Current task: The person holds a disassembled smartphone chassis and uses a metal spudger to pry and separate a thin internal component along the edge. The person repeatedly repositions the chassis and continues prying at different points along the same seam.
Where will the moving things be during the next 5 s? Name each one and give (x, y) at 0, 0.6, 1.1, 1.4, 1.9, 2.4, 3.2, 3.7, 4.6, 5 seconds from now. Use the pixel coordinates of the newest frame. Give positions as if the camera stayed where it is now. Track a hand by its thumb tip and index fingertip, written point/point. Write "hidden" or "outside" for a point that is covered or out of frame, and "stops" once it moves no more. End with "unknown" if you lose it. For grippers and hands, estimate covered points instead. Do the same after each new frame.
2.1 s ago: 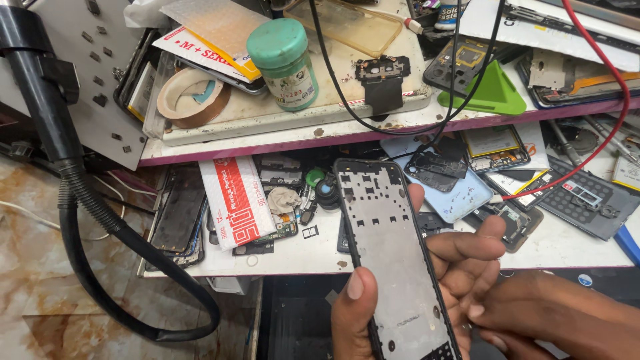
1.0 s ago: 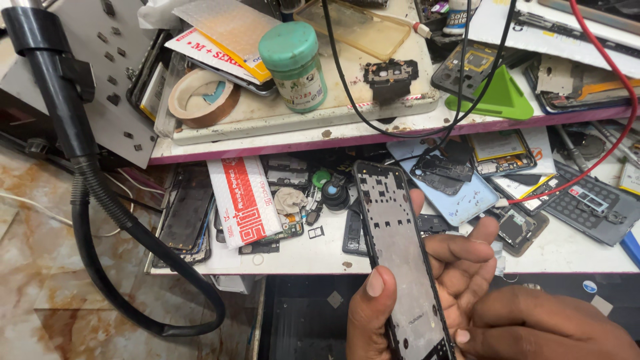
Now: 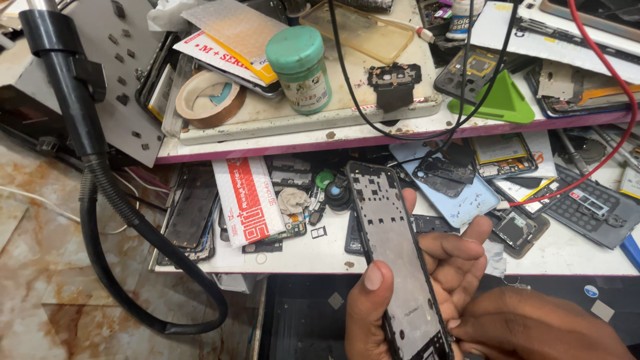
black and silver smartphone chassis: (398, 265) (404, 267) (405, 266) (404, 267) (406, 269) (423, 268) (426, 269) (419, 263) (400, 265) (398, 265)
left hand: (373, 260)/(408, 199) (382, 258)/(404, 210) (387, 255)/(404, 211) (384, 259)/(405, 216) (379, 250)/(409, 219) (404, 242)/(424, 227) (410, 241)/(435, 228) (398, 239)/(465, 265) (359, 268)/(424, 189) (360, 273)/(422, 188)
right hand: (473, 356)/(462, 329) (488, 353)/(471, 335) (488, 353)/(467, 330) (486, 352)/(463, 329) outside/(468, 340) (480, 358)/(468, 339) (476, 353)/(470, 340) (480, 340)/(474, 324) (546, 341)/(529, 328) (572, 320)/(538, 303)

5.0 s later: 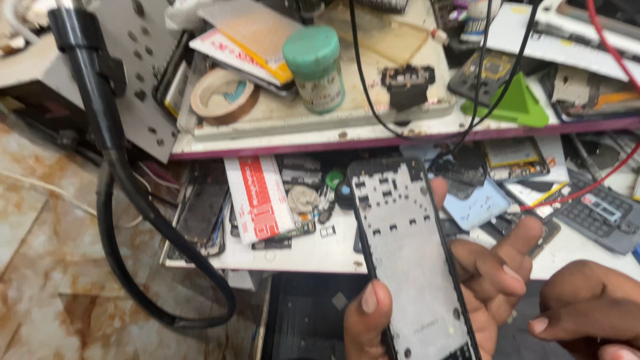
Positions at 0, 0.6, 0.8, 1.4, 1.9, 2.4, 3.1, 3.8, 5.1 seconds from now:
black and silver smartphone chassis: (412, 268) (419, 262) (435, 266) (512, 304) (551, 318) (551, 316) (552, 321) (545, 321) (535, 327)
thin dark metal spudger: hidden hidden (569, 321) (606, 319) outside outside (638, 312) outside (623, 313)
left hand: (371, 276)/(439, 184) (378, 274)/(451, 186) (391, 268)/(462, 192) (446, 249)/(537, 256) (479, 266)/(550, 252) (486, 271)/(545, 247) (500, 284)/(562, 255) (496, 285)/(543, 254) (496, 283)/(544, 248)
right hand: (597, 334)/(558, 313) (587, 298)/(591, 255) (604, 298)/(606, 258) outside/(620, 268) (603, 295)/(623, 281) (601, 293)/(616, 287) (604, 310)/(621, 293) (597, 293)/(632, 286) (553, 293)/(575, 283)

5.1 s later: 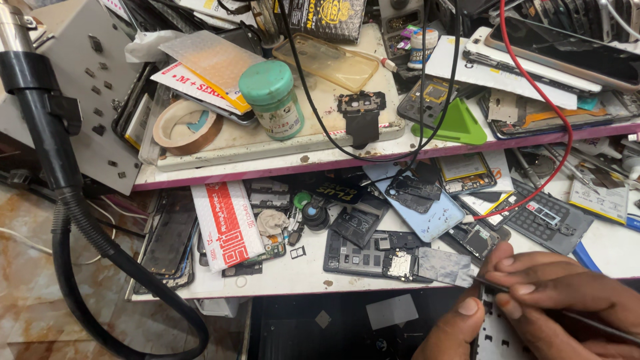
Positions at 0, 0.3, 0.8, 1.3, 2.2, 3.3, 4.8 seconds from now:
black and silver smartphone chassis: (499, 332) (509, 328) (505, 331) (493, 334) (474, 334) (479, 330) (488, 332)
thin dark metal spudger: (568, 313) (578, 310) (575, 311) (561, 323) (544, 345) (552, 320) (563, 318)
left hand: (461, 294)/(502, 257) (460, 294)/(505, 257) (454, 296)/(499, 255) (452, 296)/(494, 265) (453, 295)/(490, 262) (455, 292)/(489, 268) (454, 293)/(488, 271)
right hand: (511, 299)/(527, 289) (538, 298)/(558, 281) (534, 301)/(554, 291) (517, 311)/(530, 302) (493, 323)/(509, 325) (496, 306)/(508, 296) (507, 301)/(522, 295)

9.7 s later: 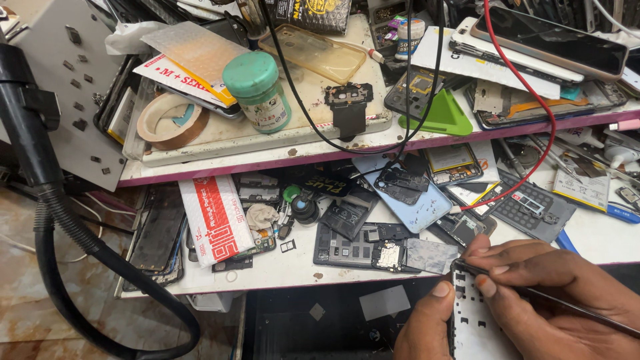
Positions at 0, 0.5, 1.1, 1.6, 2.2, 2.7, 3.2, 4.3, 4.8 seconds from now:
black and silver smartphone chassis: (478, 322) (478, 322) (476, 321) (477, 321) (487, 325) (483, 336) (483, 337) (496, 329) (490, 327)
thin dark metal spudger: (546, 297) (548, 295) (547, 295) (544, 297) (587, 270) (536, 305) (517, 307) (582, 244) (600, 262)
left hand: (439, 286)/(470, 267) (441, 285)/(470, 268) (440, 287)/(472, 274) (438, 288)/(467, 278) (444, 286)/(496, 263) (460, 288)/(500, 287) (459, 279)/(508, 294) (429, 281)/(509, 272) (432, 268)/(514, 275)
right hand: (491, 281)/(500, 278) (498, 278)/(510, 277) (492, 282)/(503, 281) (489, 287)/(497, 282) (525, 256)/(519, 245) (497, 300)/(485, 284) (500, 306)/(482, 272) (614, 271)/(569, 265) (584, 267)/(575, 239)

